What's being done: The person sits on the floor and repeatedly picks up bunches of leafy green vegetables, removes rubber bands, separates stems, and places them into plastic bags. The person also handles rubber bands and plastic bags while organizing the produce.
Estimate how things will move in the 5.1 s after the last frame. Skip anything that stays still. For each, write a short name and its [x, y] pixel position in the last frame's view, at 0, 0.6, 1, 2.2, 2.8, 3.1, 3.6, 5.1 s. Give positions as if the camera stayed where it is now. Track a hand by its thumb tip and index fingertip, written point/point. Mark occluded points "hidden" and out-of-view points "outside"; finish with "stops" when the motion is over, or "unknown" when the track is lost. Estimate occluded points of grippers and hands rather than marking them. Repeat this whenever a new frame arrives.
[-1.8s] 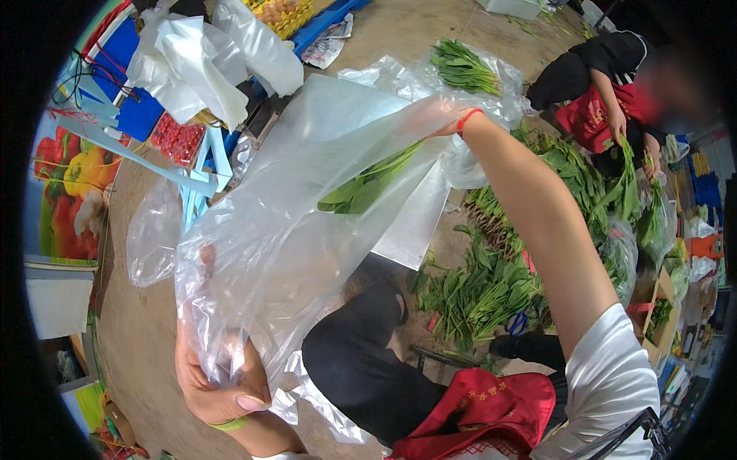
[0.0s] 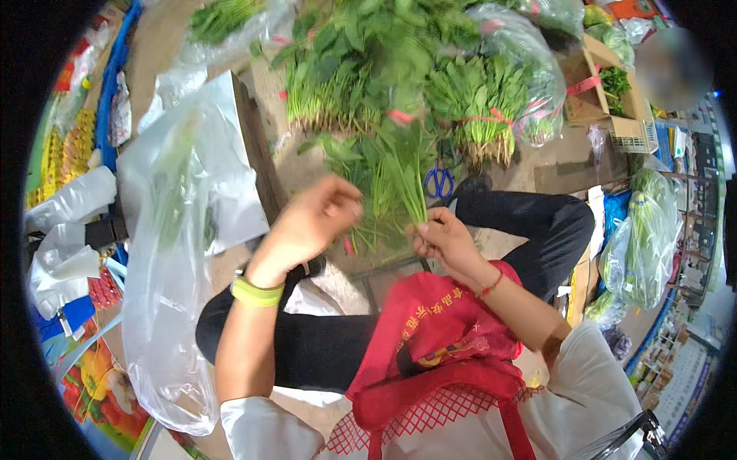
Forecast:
large clear plastic bag: [175, 253] [175, 253] [175, 253] [160, 280] [171, 246] stops
bunch of leafy greens: [404, 172] [262, 150] [246, 163] [158, 225] hidden hidden hidden hidden
small bunch of leafy greens: hidden hidden hidden hidden hidden [397, 170] [411, 157] [424, 104]
left hand: [350, 215]/[350, 197] [350, 245]/[332, 144] [338, 263]/[334, 178] [136, 427]/[107, 391] [210, 267]/[169, 243] [254, 196]/[238, 172] [309, 196]/[307, 176] [268, 187]/[298, 177]
right hand: [418, 226]/[420, 219] [366, 254]/[384, 236] [353, 265]/[368, 203] [154, 203]/[146, 199] [391, 228]/[400, 225] [381, 199]/[399, 202] [404, 193]/[409, 199] [392, 163]/[398, 156]

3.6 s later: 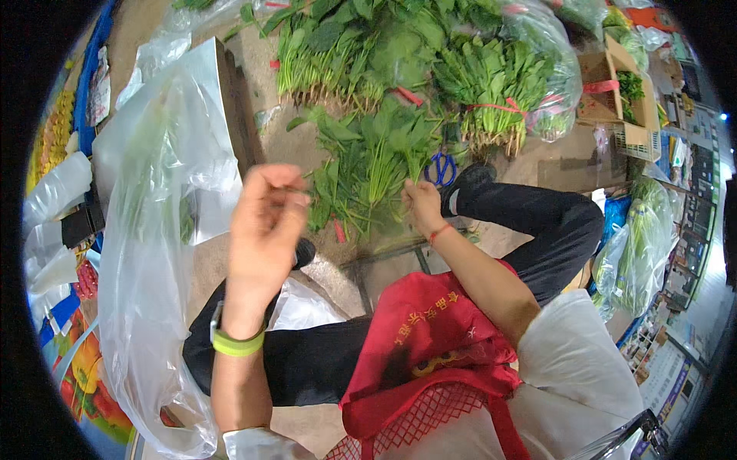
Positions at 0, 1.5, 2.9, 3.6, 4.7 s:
small bunch of leafy greens: [415, 144] [462, 106] [215, 185] [246, 134] [230, 228]
left hand: [303, 204]/[300, 178] [252, 202]/[289, 184] [300, 236]/[300, 216] [314, 238]/[315, 212] [260, 311]/[254, 282]
right hand: [405, 183]/[410, 190] [415, 179]/[420, 166] [260, 212]/[264, 163] [241, 207]/[241, 171] [227, 248]/[234, 249]

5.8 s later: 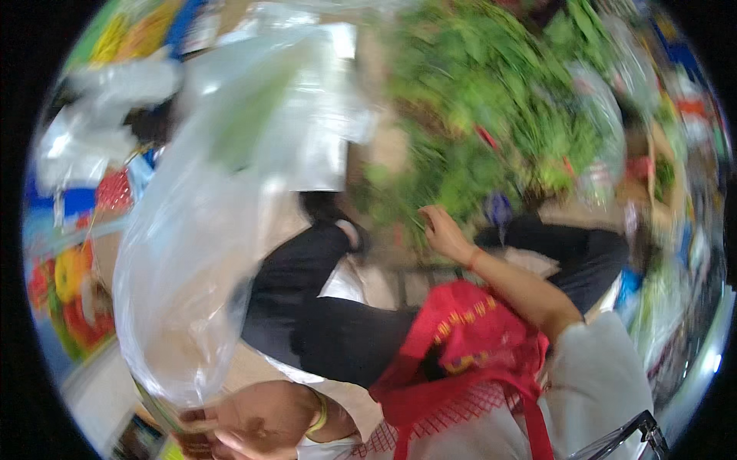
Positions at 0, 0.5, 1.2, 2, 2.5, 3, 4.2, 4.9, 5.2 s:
large clear plastic bag: [213, 207] [227, 174] stops
bunch of broad leafy greens: hidden [458, 188] [496, 179] [496, 116] [488, 114] [461, 107] [466, 135] [438, 129] [462, 136]
left hand: [223, 437]/[173, 434] [420, 157]/[415, 129] [461, 213]/[462, 196] [524, 202]/[519, 135] [518, 192]/[517, 148] [473, 186]/[498, 116] [490, 198]/[499, 114] [475, 143]/[479, 82] [500, 190]/[502, 90]
right hand: [430, 223]/[425, 215] [433, 220]/[450, 220] [482, 215]/[484, 213] [534, 243]/[548, 225] [520, 239]/[533, 233] [480, 297]/[490, 286] [534, 214]/[532, 201] [495, 271]/[498, 260] [514, 250]/[520, 226]

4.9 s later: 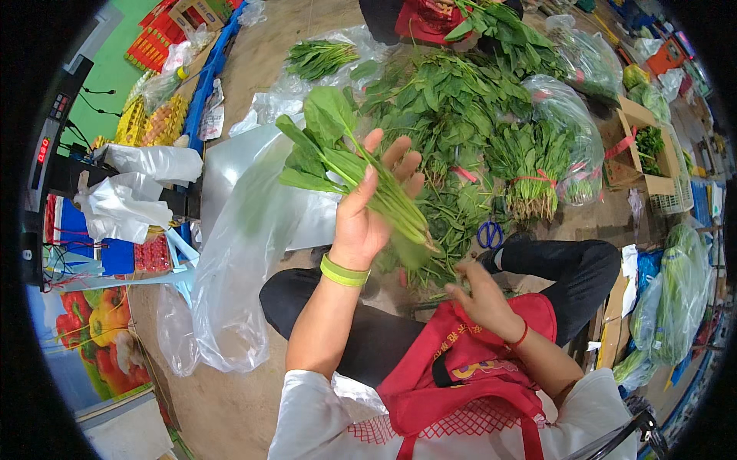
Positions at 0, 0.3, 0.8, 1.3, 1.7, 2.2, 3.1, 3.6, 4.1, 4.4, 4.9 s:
bunch of broad leafy greens: [351, 170] [357, 169] [352, 165] [330, 165] [366, 163] [435, 154] [465, 154] [544, 178] [551, 170] [492, 139] [466, 127]
left hand: [369, 171]/[376, 133] [382, 192]/[387, 132] [387, 197]/[387, 130] [378, 198]/[385, 148] [413, 210]/[415, 181] [440, 223]/[413, 184] [414, 194]/[412, 192] [377, 178]/[389, 174] [426, 205]/[444, 208] [457, 223]/[458, 218] [437, 214]/[431, 203]
right hand: [460, 274]/[461, 264] [438, 239]/[442, 221] [426, 211]/[428, 205] [491, 237]/[487, 237] [435, 255]/[446, 202] [433, 185]/[423, 164] [453, 181]/[447, 163] [546, 166]/[536, 156] [544, 164]/[532, 148] [486, 167]/[464, 146] [435, 192]/[455, 138]

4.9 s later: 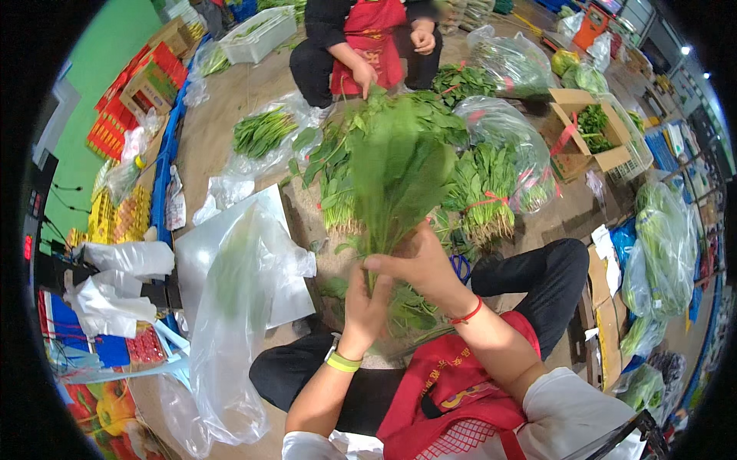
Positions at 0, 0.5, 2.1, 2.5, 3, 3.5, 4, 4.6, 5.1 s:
large clear plastic bag: [234, 316] [234, 316] [234, 316] [234, 316] [234, 316] [234, 316] [234, 316] [234, 316] [223, 333]
bunch of broad leafy greens: [391, 190] [385, 190] [366, 230] [363, 234] [333, 252] [322, 230] [348, 217] [369, 282] [236, 347]
left hand: [386, 275]/[379, 265] [391, 282]/[379, 261] [366, 264]/[382, 244] [378, 268]/[377, 240] [346, 258]/[342, 242] [352, 256]/[345, 236] [384, 283]/[375, 257] [326, 384]/[283, 379] [197, 422]/[184, 406]
right hand: [372, 262]/[382, 205] [375, 248]/[367, 224] [390, 253]/[394, 255] [389, 255]/[392, 252] [408, 263]/[409, 256] [434, 330]/[436, 313] [381, 292]/[376, 236] [347, 308]/[357, 311] [221, 329]/[211, 326]

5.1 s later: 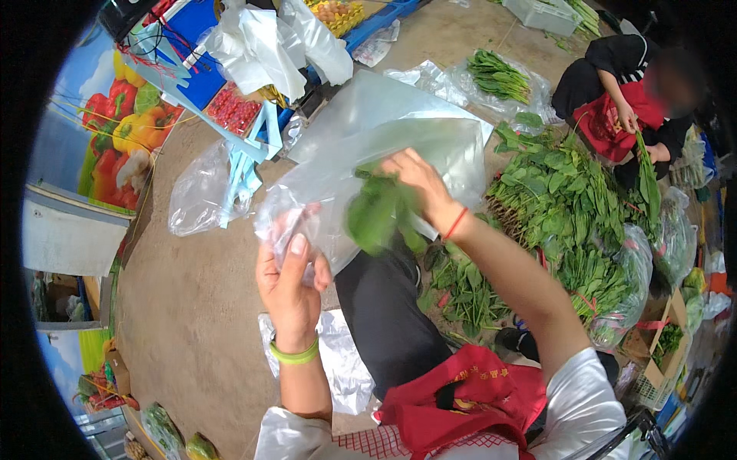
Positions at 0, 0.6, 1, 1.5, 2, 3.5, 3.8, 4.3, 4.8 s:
large clear plastic bag: [357, 178] [363, 170] [359, 172] [389, 167] stops
bunch of broad leafy greens: [386, 207] [394, 160] hidden hidden hidden hidden hidden hidden hidden
bunch of leafy greens with roots: hidden hidden hidden hidden [532, 226] [531, 207] [533, 205] [537, 193] [578, 223]
left hand: [298, 239]/[289, 206] [319, 199]/[264, 163] [293, 253]/[283, 225] [518, 273]/[530, 250] [515, 280]/[534, 261] [512, 274]/[526, 256] [513, 275]/[525, 257] [515, 269]/[528, 251] [542, 257]/[540, 235]
right hand: [391, 180]/[383, 168] [432, 157]/[428, 141] [461, 345]/[466, 339] [490, 309]/[490, 305] [519, 278]/[519, 276] [534, 204]/[528, 211] [541, 202]/[533, 209] [542, 195]/[535, 202] [589, 233]/[580, 233]

